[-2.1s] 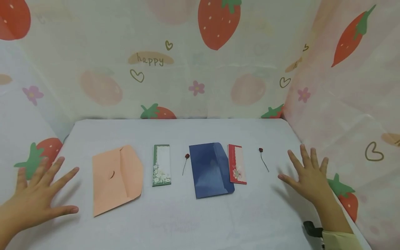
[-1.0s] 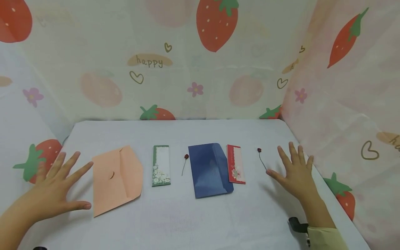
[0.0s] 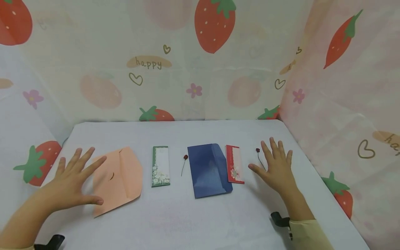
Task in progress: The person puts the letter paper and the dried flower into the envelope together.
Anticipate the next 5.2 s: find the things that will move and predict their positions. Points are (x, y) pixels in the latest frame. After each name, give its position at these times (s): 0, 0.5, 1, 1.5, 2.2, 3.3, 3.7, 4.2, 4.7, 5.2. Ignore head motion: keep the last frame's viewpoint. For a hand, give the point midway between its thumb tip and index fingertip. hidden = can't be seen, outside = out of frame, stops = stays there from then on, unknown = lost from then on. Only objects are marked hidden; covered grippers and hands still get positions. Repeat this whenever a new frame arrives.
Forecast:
left hand: (109, 175) (114, 173) (120, 173) (124, 172) (126, 171) (129, 175) (128, 174) (130, 177) (129, 181) (124, 181)

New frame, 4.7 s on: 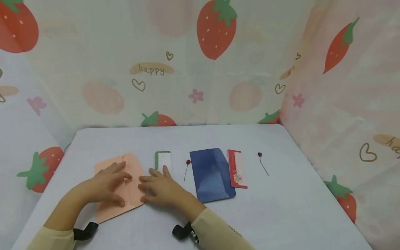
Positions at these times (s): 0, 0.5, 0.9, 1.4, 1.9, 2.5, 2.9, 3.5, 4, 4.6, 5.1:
peach envelope: (120, 187) (121, 185) (122, 182) (122, 182) (123, 181) (123, 182) (123, 182) stops
green floral letter paper: (163, 167) (163, 167) (163, 167) (163, 167) (163, 167) (163, 167) (164, 171) (162, 171) (160, 171) (161, 175) (160, 167)
left hand: (132, 187) (127, 187) (124, 183) (126, 182) (125, 183) (127, 182) (126, 183) (126, 183) (126, 183) (126, 183) (129, 184)
right hand: (141, 188) (141, 188) (142, 187) (148, 174) (163, 163) (167, 169) (167, 173) (167, 169) (166, 169) (168, 168) (167, 162)

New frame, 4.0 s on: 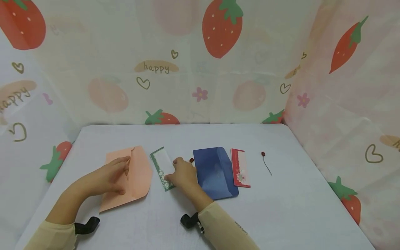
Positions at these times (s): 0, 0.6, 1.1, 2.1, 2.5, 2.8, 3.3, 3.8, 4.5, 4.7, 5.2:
peach envelope: (127, 178) (128, 179) (130, 179) (140, 181) (141, 181) stops
green floral letter paper: (164, 169) (165, 173) (164, 164) (157, 171) (155, 173) (153, 175) (153, 175) (152, 175) (151, 176) stops
left hand: (130, 180) (130, 180) (133, 181) (143, 181) (145, 181) stops
right hand: (170, 167) (172, 166) (171, 160) (165, 164) (164, 165) (162, 167) (161, 168) (158, 168) (155, 168) (155, 168) (152, 169)

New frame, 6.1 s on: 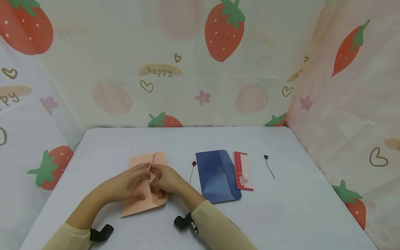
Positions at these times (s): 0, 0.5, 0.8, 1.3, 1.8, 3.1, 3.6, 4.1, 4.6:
right hand: (152, 172) (154, 172) (156, 171) (163, 170) (172, 169) (190, 168) stops

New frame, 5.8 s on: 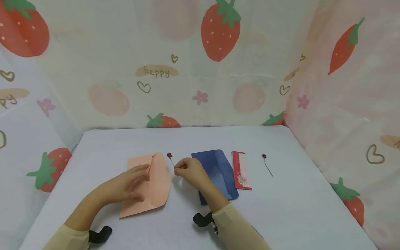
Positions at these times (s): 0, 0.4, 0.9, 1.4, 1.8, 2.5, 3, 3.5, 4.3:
dried red flower: (173, 162) (167, 163) (164, 164) (159, 166) (157, 168) (151, 172) hidden hidden hidden
right hand: (174, 167) (169, 166) (164, 169) (160, 172) (158, 173) (152, 178) (148, 178) (147, 181) (148, 177)

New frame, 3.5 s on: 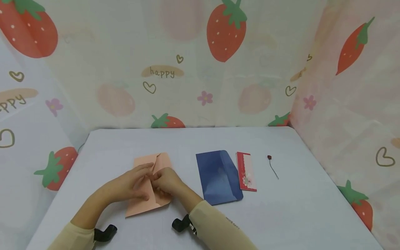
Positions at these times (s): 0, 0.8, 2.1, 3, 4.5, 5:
left hand: (152, 185) (154, 182) (154, 185) (155, 175) (202, 181) (213, 179)
right hand: (152, 181) (152, 177) (167, 173) (190, 173) (225, 173) (227, 172)

